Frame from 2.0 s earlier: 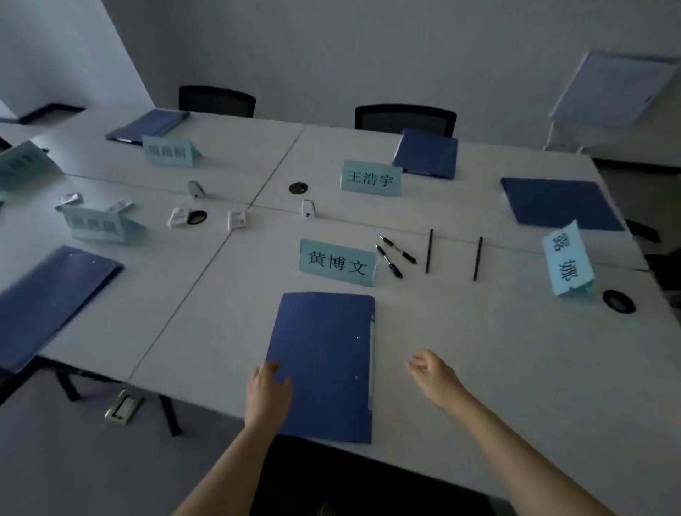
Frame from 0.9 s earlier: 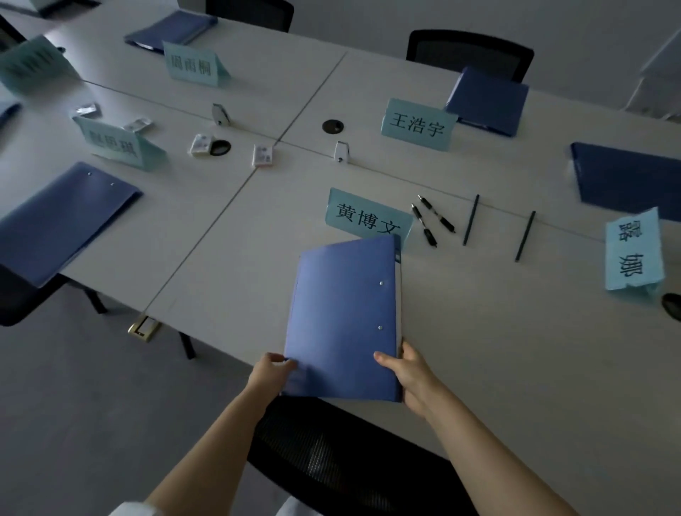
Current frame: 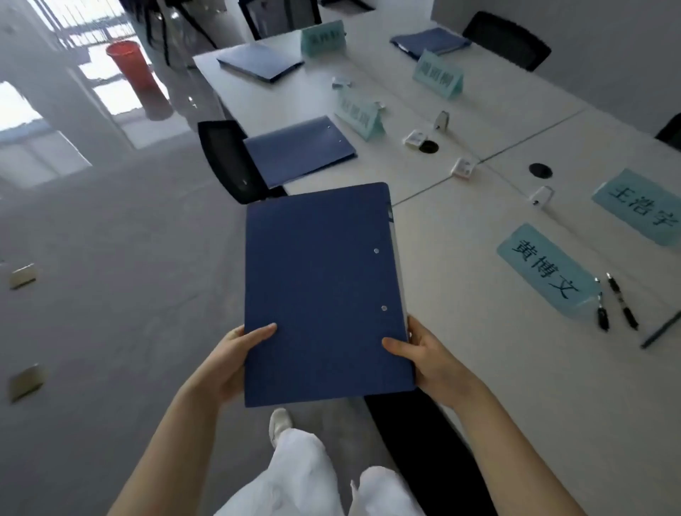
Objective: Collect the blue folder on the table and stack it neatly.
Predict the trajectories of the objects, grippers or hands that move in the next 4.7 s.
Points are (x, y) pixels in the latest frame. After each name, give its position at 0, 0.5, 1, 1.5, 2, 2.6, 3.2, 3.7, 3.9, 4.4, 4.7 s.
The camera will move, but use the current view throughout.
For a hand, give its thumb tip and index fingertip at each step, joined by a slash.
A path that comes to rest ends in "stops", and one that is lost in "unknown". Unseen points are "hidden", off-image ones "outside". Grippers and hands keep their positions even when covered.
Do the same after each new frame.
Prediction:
blue folder with side rivets: (325, 296) (175, 249) (163, 181) (155, 161) (147, 154) (123, 142) hidden hidden hidden hidden hidden
blue folder with top rivets: (300, 150) (300, 150) (300, 150) (300, 150) (304, 144) (184, 99) (112, 139) (115, 100) (111, 90) (101, 65) (118, 52)
left hand: (278, 328)/(285, 325) (136, 263)/(152, 262) (138, 188)/(149, 193) (134, 165)/(144, 171) (121, 154)/(132, 160) (85, 125)/(110, 136) (47, 129)/(67, 133) (53, 78)/(72, 84) (51, 66)/(68, 70) (48, 33)/(65, 48) (74, 20)/(84, 28)
right hand: (381, 339)/(378, 314) (233, 257)/(241, 256) (268, 191)/(267, 189) (272, 164)/(270, 179) (274, 163)/(279, 163) (187, 116)/(184, 106) (139, 129)/(144, 131) (135, 74)/(139, 91) (128, 62)/(132, 76) (105, 36)/(112, 42) (117, 24)/(126, 31)

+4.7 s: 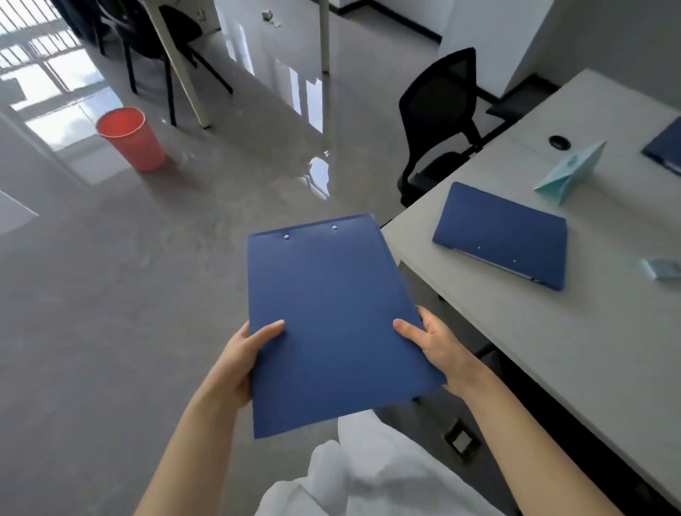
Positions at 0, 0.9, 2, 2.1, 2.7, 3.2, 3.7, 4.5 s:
blue folder with top rivets: (335, 322) (345, 155) (359, 126) (356, 125) (351, 116) (355, 114) (358, 99) (341, 23)
blue folder with side rivets: (503, 234) (503, 234) (468, 214) (468, 212) (467, 218) (468, 212) (457, 140) (369, 56)
left hand: (286, 323)/(289, 315) (324, 121)/(325, 125) (350, 90)/(353, 90) (349, 89)/(351, 89) (341, 77)/(346, 78) (342, 73)/(347, 74) (340, 54)/(344, 57) (344, 14)/(344, 21)
right hand: (393, 318)/(389, 311) (392, 143)/(390, 154) (419, 170)/(422, 182) (422, 173)/(413, 183) (416, 182)/(405, 210) (419, 186)/(419, 193) (398, 118)/(406, 146) (376, 65)/(377, 67)

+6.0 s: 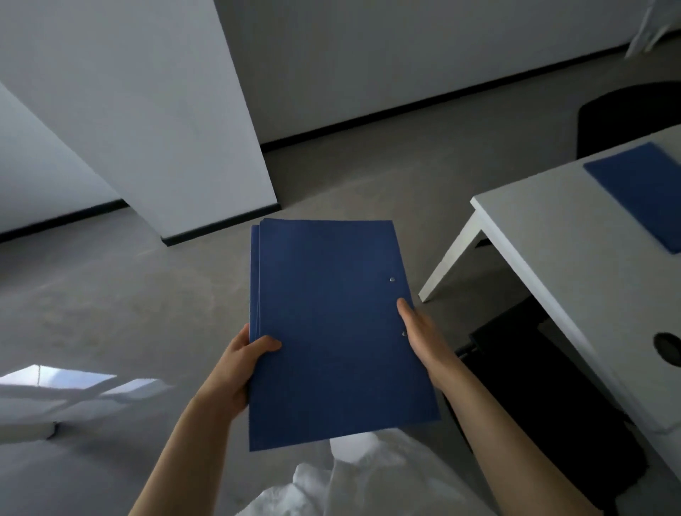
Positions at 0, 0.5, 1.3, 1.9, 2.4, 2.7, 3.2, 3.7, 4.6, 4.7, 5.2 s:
blue folder with side rivets: (340, 330) (351, 179) (425, 84) (527, 59) (565, 46) (579, 48) (584, 52) (591, 50) hidden hidden hidden
blue folder with top rivets: (645, 191) (645, 191) (645, 191) (645, 191) (659, 196) (629, 184) (623, 185) (647, 145) (587, 53) (580, 53) (593, 33)
left hand: (282, 342)/(286, 320) (316, 166)/(317, 172) (409, 61)/(409, 68) (517, 35)/(510, 47) (563, 22)/(557, 33) (579, 26)/(571, 38) (586, 28)/(576, 40) (590, 27)/(583, 36) outside/(567, 22) outside/(566, 19) outside
right hand: (398, 295)/(381, 305) (396, 161)/(391, 181) (469, 86)/(456, 98) (594, 77)/(561, 91) (577, 146)/(594, 161) (557, 139)/(565, 150) (578, 144)/(575, 152) (623, 101)/(633, 113) (609, 56)/(607, 59) (606, 55)/(603, 65) (646, 1)/(627, 21)

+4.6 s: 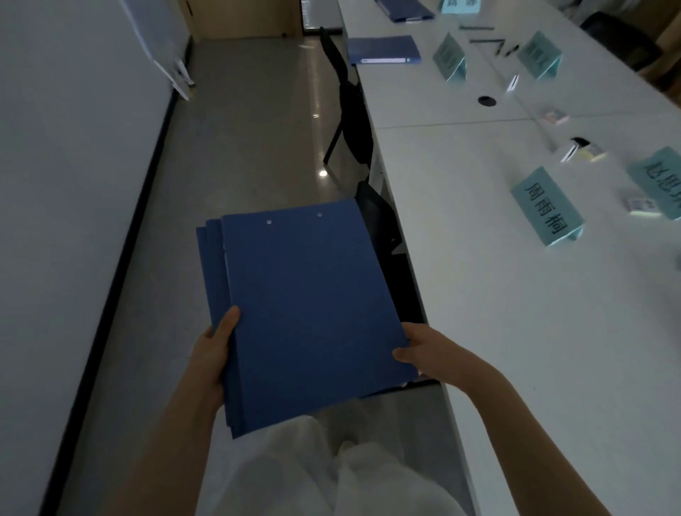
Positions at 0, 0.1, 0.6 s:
blue folder with top rivets: (314, 311) (300, 309) (250, 243)
left hand: (242, 307)/(249, 319) (228, 300)/(236, 311) (177, 219)/(195, 234)
right hand: (389, 349)/(376, 336) (374, 338)/(370, 331) (283, 208)/(282, 226)

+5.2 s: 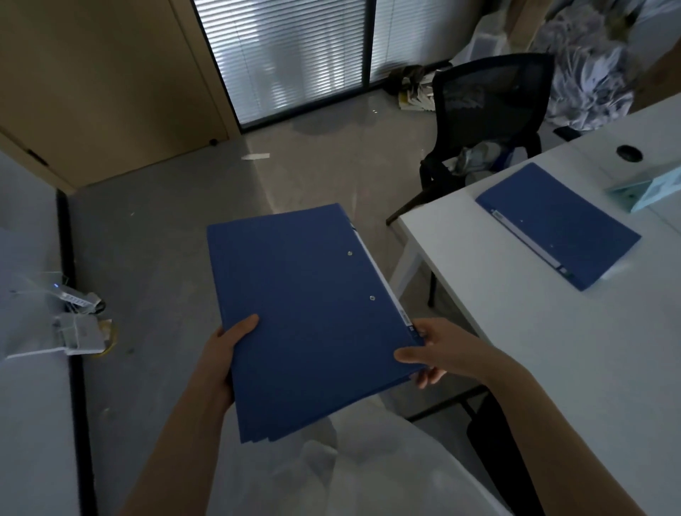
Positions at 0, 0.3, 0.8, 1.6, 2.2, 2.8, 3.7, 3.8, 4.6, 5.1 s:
blue folder with spine label: (309, 317) (310, 235) (330, 172) (382, 118) (383, 101) (379, 98) (372, 67) (362, 68) (381, 32) hidden
blue folder with spine label: (558, 225) (558, 225) (558, 225) (555, 222) (512, 205) (514, 197) (445, 38) (410, 18) (441, 18) (466, 20)
left hand: (262, 316)/(262, 312) (277, 219)/(276, 220) (308, 139)/(309, 146) (368, 69)/(368, 82) (374, 46)/(376, 63) (369, 43)/(371, 58) (357, 13)/(361, 22) (358, 9)/(361, 20) outside outside
right hand: (392, 354)/(392, 344) (404, 231)/(409, 252) (432, 182)/(424, 193) (464, 185)/(490, 191) (443, 172)/(445, 178) (458, 155)/(456, 159) (407, 24)/(411, 16) (389, 14)/(392, 5) outside outside/(491, 7)

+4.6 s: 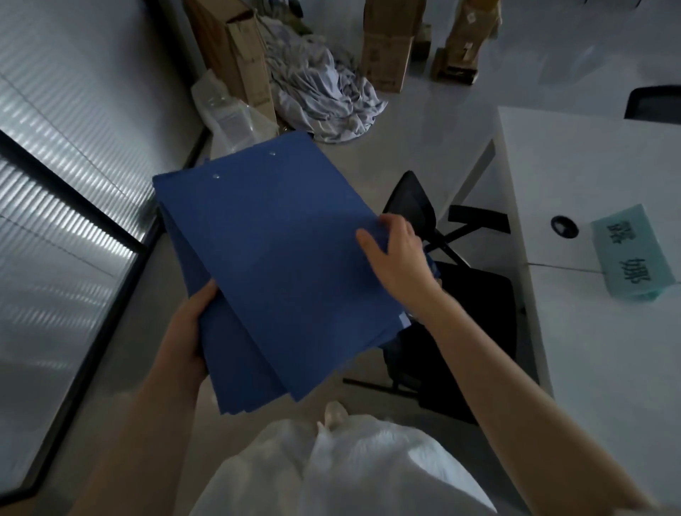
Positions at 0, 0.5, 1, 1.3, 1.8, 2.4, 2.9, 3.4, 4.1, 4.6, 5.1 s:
blue folder with spine label: (287, 255) (291, 190) (309, 114) (355, 68) (402, 39) (466, 18) (553, 26) (618, 34) (653, 26) (631, 51) (624, 68)
left hand: (225, 281)/(240, 280) (235, 166)/(251, 176) (276, 70)/(292, 86) (328, 22)/(340, 40) (382, 17)/(389, 27) (458, 4)/(456, 21) (550, 7)/(547, 31) (617, 38)/(624, 58) (649, 51)/(661, 76) (630, 86)/(643, 85) (617, 100)/(635, 115)
right hand: (359, 231)/(377, 221) (347, 178)/(343, 201) (344, 124)/(346, 136) (386, 75)/(389, 87) (429, 42)/(431, 58) (483, 25)/(482, 41) (567, 41)/(564, 54) (604, 58)/(603, 87) (590, 76)/(607, 90) (572, 83)/(583, 94) (571, 91)/(585, 94)

